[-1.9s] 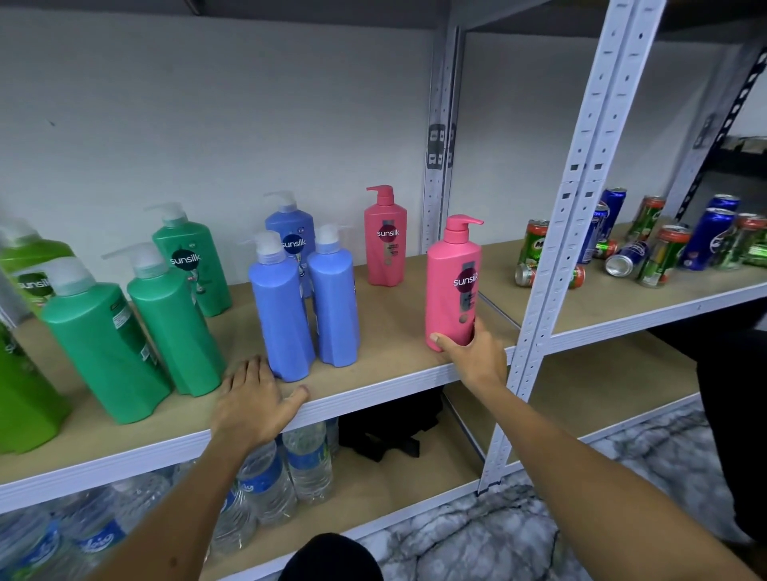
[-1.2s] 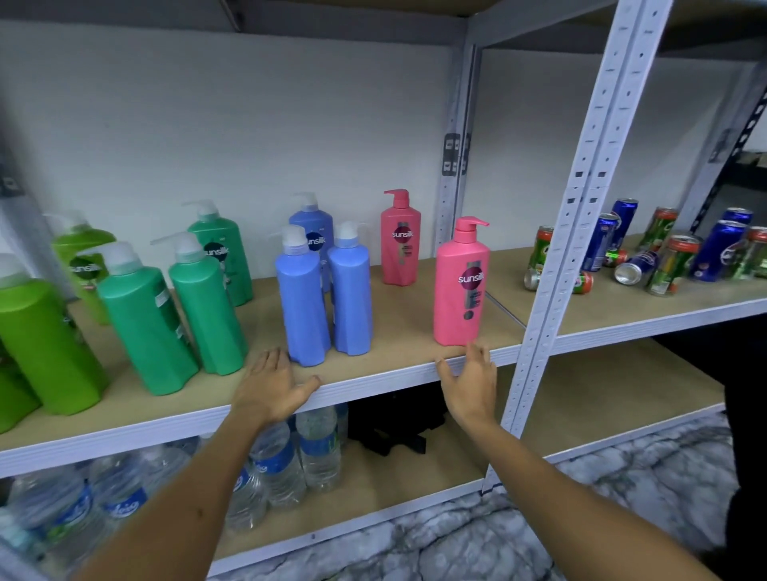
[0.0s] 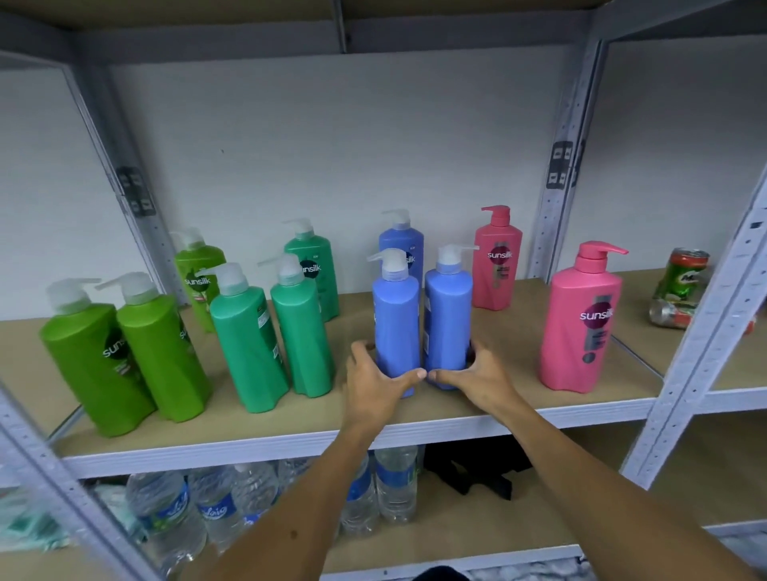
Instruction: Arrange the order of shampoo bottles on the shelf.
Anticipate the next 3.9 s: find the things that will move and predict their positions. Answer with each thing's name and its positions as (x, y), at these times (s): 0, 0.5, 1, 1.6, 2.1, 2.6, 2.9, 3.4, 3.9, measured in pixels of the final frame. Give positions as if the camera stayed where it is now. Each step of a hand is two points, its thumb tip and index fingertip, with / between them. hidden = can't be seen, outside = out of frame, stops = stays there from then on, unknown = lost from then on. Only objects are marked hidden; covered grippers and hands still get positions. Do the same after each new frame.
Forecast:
left hand: (430, 371)/(378, 352) (418, 382)/(383, 345) (402, 394)/(378, 340) (415, 379)/(370, 353) (410, 376)/(371, 353) (411, 380)/(373, 356) (386, 399)/(367, 369) (248, 406)/(248, 398) (240, 410)/(246, 361)
right hand: (427, 379)/(445, 347) (430, 386)/(451, 328) (439, 387)/(450, 344) (436, 376)/(460, 338) (437, 374)/(461, 334) (438, 374)/(462, 335) (449, 390)/(461, 365) (389, 428)/(390, 410) (295, 395)/(320, 354)

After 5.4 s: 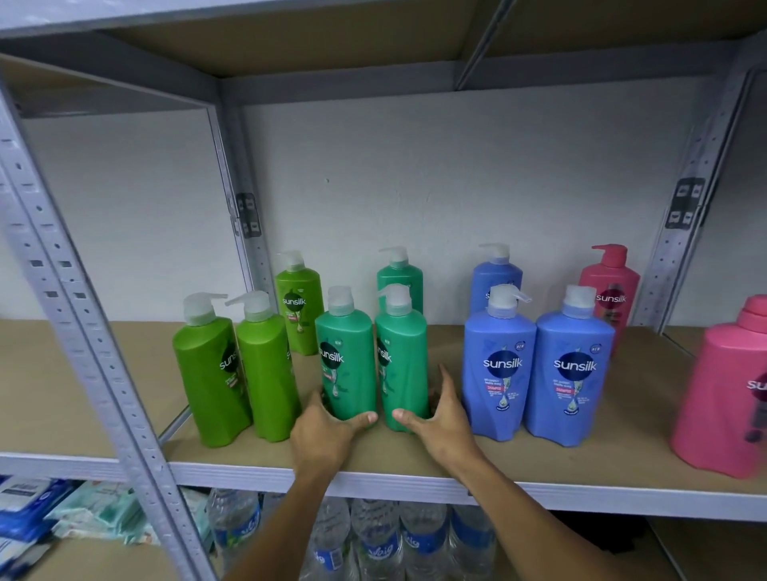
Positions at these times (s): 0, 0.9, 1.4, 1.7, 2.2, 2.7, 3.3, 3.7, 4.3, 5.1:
lime green shampoo pump bottle: (211, 379) (211, 379) (211, 379) (211, 379) (211, 379) (211, 379) (210, 365) (213, 356) (214, 357) (208, 359)
left hand: (378, 414)/(330, 393) (367, 414)/(320, 383) (364, 416)/(324, 388) (365, 415)/(323, 393) (352, 432)/(313, 403) (223, 446)/(204, 435) (200, 406)/(188, 408) (220, 396)/(186, 391) (229, 398)/(185, 379) (229, 406)/(182, 377)
right hand: (386, 414)/(435, 365) (394, 422)/(421, 369) (394, 419)/(427, 371) (393, 417)/(429, 374) (398, 425)/(440, 388) (314, 470)/(342, 428) (269, 427)/(291, 378) (253, 412)/(285, 379) (243, 419)/(287, 360) (246, 417)/(289, 363)

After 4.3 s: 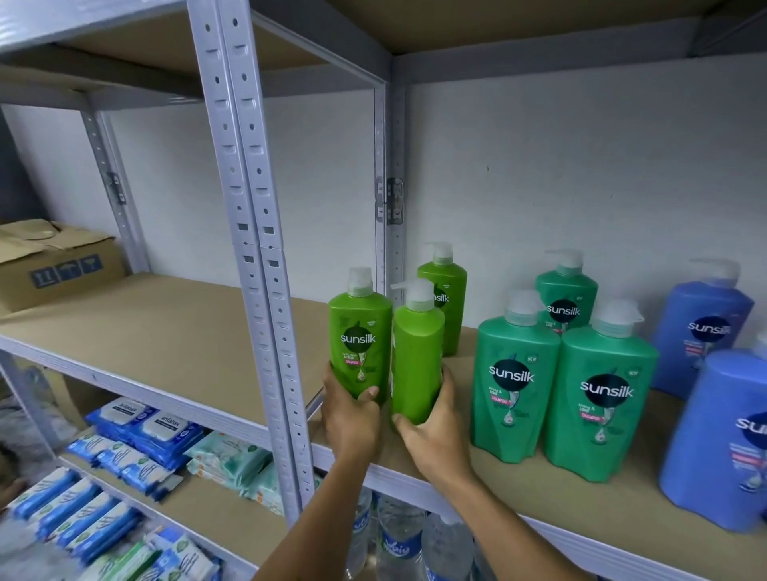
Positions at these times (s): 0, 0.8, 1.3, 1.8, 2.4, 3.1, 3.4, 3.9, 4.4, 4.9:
left hand: (371, 390)/(331, 361) (371, 398)/(330, 359) (370, 398)/(334, 365) (376, 393)/(333, 367) (371, 397)/(336, 369) (375, 396)/(337, 370) (378, 415)/(344, 394) (517, 517)/(512, 477) outside outside
right hand: (388, 416)/(436, 361) (392, 416)/(441, 366) (387, 411)/(438, 380) (399, 408)/(445, 370) (403, 407)/(445, 366) (405, 408)/(427, 390) (445, 476)/(443, 442) outside/(706, 567) outside outside

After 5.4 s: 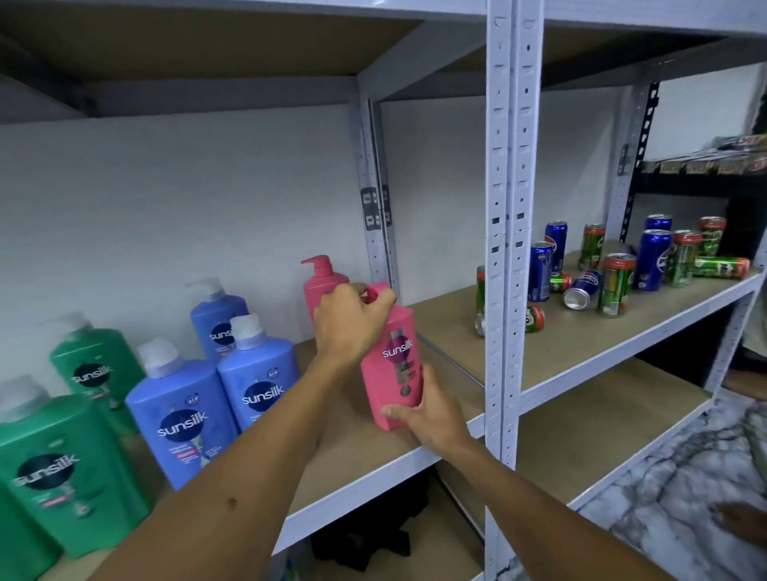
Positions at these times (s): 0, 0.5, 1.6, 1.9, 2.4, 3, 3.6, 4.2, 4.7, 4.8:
pink shampoo pump bottle: (391, 363) (390, 362) (356, 329) (354, 323) (371, 311) (374, 301) stops
pink shampoo pump bottle: (322, 291) (322, 291) (322, 291) (322, 291) (331, 311) (331, 310) (332, 310) (324, 317) stops
left hand: (385, 291)/(378, 313) (363, 292)/(369, 288) (372, 388)/(343, 382) (372, 380)/(340, 369) (344, 351)/(316, 345) (350, 339)/(323, 338) (350, 340)/(325, 337) (375, 397)/(363, 390) (315, 490)/(317, 471) (276, 498)/(279, 476)
right hand: (380, 410)/(407, 375) (381, 413)/(404, 368) (370, 384)/(375, 345) (364, 370)/(369, 336) (375, 352)/(382, 316) (383, 337)/(386, 310) (381, 339)/(384, 312) (398, 391)/(387, 373) (367, 447)/(367, 423) (357, 457)/(357, 435)

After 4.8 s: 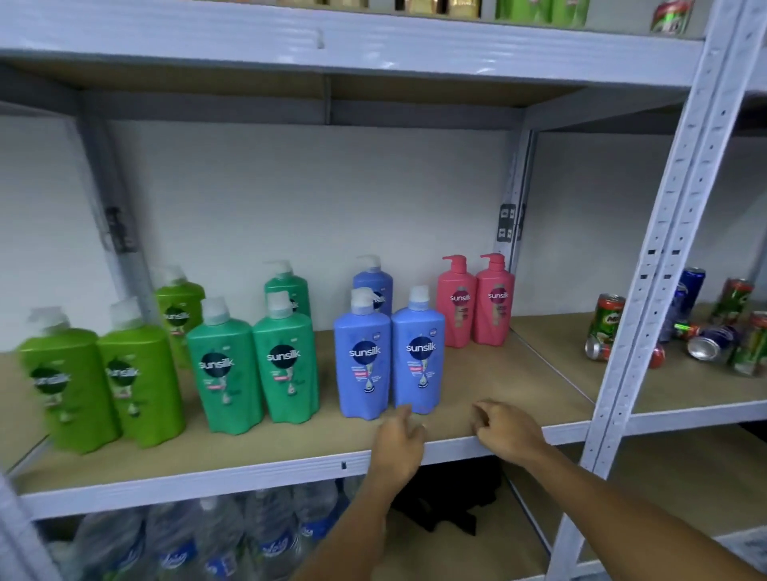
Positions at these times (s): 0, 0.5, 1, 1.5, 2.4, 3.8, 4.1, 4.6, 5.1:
blue shampoo pump bottle: (363, 361) (363, 362) (364, 360) (367, 342) (369, 319) (362, 311) stops
blue shampoo pump bottle: (417, 357) (418, 355) (419, 358) (416, 343) stops
left hand: (420, 424)/(420, 411) (358, 406)/(322, 387) (377, 401)/(347, 374) (375, 381)/(354, 364) (374, 357)/(359, 344) (374, 358)/(358, 342) (373, 358)/(357, 343) (367, 355)/(353, 344) (363, 354)/(345, 342)
right hand: (477, 419)/(474, 404) (410, 410)/(446, 365) (421, 408)/(430, 375) (417, 387)/(427, 358) (431, 375)/(428, 338) (352, 274)/(365, 277) (352, 273)/(360, 275) (435, 317)/(441, 316) (406, 377)/(419, 346)

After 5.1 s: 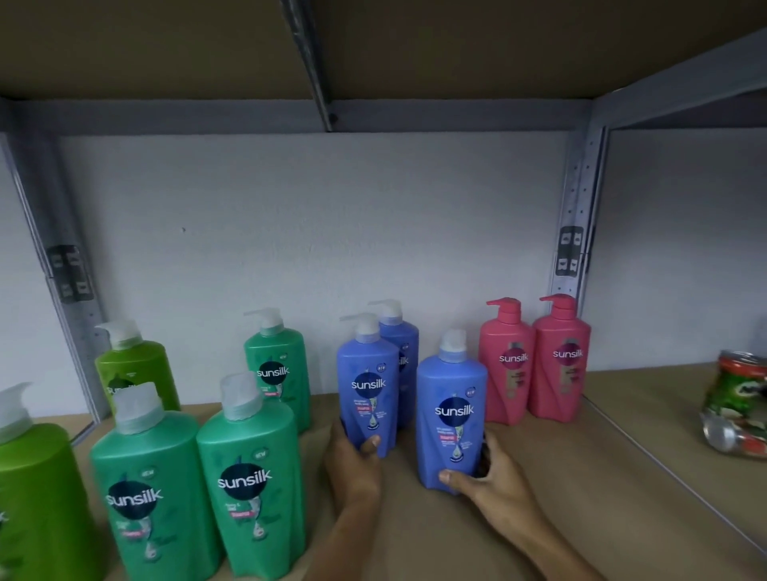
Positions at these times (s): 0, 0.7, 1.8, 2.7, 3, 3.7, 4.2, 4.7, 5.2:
blue shampoo pump bottle: (451, 418) (448, 421) (450, 455) (441, 402) (433, 390) stops
left hand: (376, 441)/(352, 421) (389, 457)/(380, 426) (436, 357)/(451, 355) (376, 432)/(349, 420) (381, 426)/(348, 403) (387, 424)/(356, 404) (380, 446)/(355, 427) (377, 576)/(374, 535) outside
right hand: (441, 485)/(458, 432) (440, 485)/(457, 438) (449, 526)/(460, 469) (437, 454)/(449, 416) (429, 438)/(439, 404) (425, 433)/(435, 398) (444, 455)/(449, 414) (440, 548)/(436, 513) (406, 579)/(405, 549)

